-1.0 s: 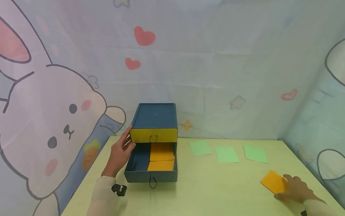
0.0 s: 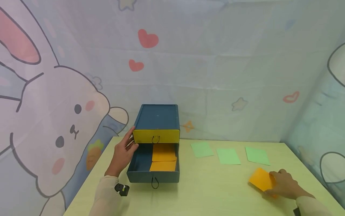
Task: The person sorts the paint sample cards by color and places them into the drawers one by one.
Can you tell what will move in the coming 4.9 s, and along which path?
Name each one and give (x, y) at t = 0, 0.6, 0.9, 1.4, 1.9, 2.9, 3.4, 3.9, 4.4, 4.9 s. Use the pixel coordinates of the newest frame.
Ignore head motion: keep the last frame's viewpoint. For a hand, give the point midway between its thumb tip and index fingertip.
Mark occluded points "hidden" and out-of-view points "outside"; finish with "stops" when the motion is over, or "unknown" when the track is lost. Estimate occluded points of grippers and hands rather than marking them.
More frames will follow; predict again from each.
orange paint sample card: (264, 182) (240, 174) (223, 165) (186, 156) (169, 157) (162, 161) stops
right hand: (259, 178) (236, 170) (219, 162) (187, 155) (172, 155) (163, 159) (166, 160) (164, 160) (153, 160) (156, 182)

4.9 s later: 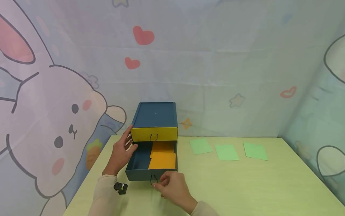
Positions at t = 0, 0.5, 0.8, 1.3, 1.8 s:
orange paint sample card: (163, 160) (163, 160) (164, 158) (163, 155) (164, 149)
blue drawer with loop handle: (153, 163) (153, 162) (152, 161) (153, 159) (155, 154)
right hand: (155, 179) (151, 181) (151, 178) (152, 174) (154, 164)

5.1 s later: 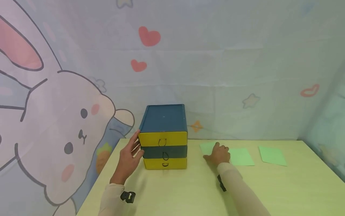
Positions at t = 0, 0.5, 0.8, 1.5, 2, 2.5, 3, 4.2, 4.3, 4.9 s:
yellow drawer with loop handle: (165, 163) (165, 163) (165, 163) (165, 163) (165, 164) (164, 164) (164, 169) (164, 180) stops
right hand: (207, 151) (207, 151) (206, 152) (191, 159) (164, 162) (164, 164) (165, 173) (163, 195) (164, 197) (192, 177)

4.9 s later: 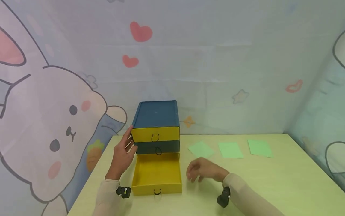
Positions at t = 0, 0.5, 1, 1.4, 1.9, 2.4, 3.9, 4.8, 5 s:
green paint sample card: (202, 151) (200, 151) (200, 151) (193, 155) (177, 165) (164, 169) (164, 174) stops
right hand: (185, 172) (199, 150) (198, 152) (194, 154) (180, 165) (167, 169) (169, 174) (213, 143) (221, 146)

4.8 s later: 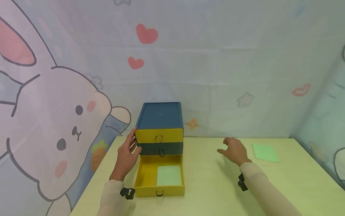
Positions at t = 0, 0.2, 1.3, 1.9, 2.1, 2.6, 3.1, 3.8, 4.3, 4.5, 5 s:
green paint sample card: (231, 151) (231, 151) (231, 152) (229, 152) (227, 151) (212, 152) (190, 163) (164, 173) (161, 175) stops
right hand: (216, 145) (224, 149) (227, 152) (226, 150) (223, 152) (209, 153) (190, 164) (166, 172) (162, 173) stops

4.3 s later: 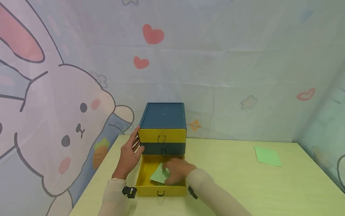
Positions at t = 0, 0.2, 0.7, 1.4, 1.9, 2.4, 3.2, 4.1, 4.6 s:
green paint sample card: (268, 156) (268, 156) (268, 156) (268, 156) (268, 156) (267, 157) (266, 157) (235, 157) (209, 166)
right hand: (164, 173) (165, 175) (164, 174) (190, 157) (241, 150) (260, 158) (262, 157) (231, 161) (209, 170)

